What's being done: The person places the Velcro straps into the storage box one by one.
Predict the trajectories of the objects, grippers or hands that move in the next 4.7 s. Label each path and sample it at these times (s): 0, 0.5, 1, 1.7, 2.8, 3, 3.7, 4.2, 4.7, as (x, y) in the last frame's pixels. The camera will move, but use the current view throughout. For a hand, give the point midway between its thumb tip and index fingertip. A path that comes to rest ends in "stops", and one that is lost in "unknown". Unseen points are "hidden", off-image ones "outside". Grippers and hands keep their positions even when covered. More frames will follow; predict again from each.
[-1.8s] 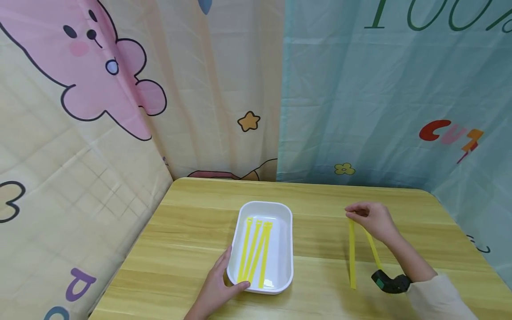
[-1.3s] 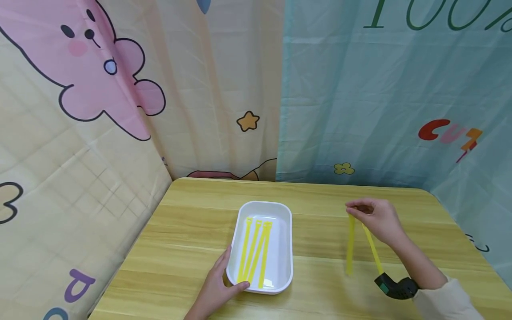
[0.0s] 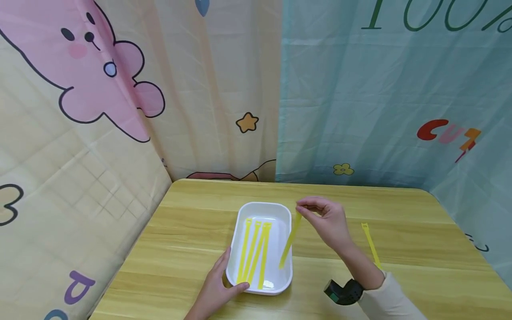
yellow Velcro strap: (290, 240) (277, 255) (276, 256) (276, 257) (272, 254) stops
right hand: (297, 208) (281, 223) (279, 224) (278, 221) (271, 220) stops

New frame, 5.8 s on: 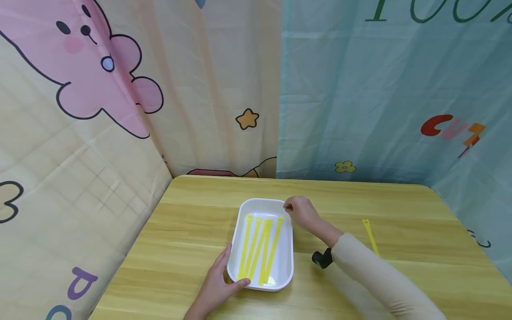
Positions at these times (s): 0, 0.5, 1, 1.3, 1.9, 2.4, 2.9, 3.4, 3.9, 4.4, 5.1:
right hand: (284, 210) (306, 210) (334, 211) (351, 212) (367, 220) (366, 222) stops

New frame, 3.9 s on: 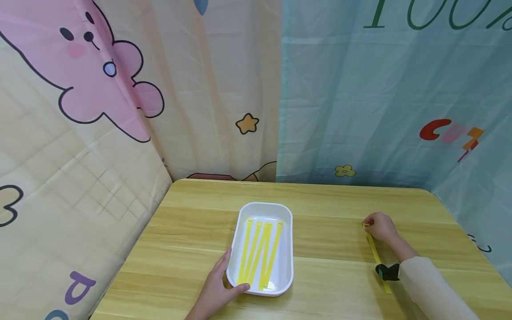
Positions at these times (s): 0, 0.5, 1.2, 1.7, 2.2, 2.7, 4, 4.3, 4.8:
yellow Velcro strap: (377, 257) (375, 258) (371, 259) (372, 260) (384, 270) hidden (294, 237) (286, 248) (284, 258)
right hand: (366, 228) (366, 229) (364, 228) (356, 221) (350, 219) (342, 209) (297, 212) (287, 224) (283, 231)

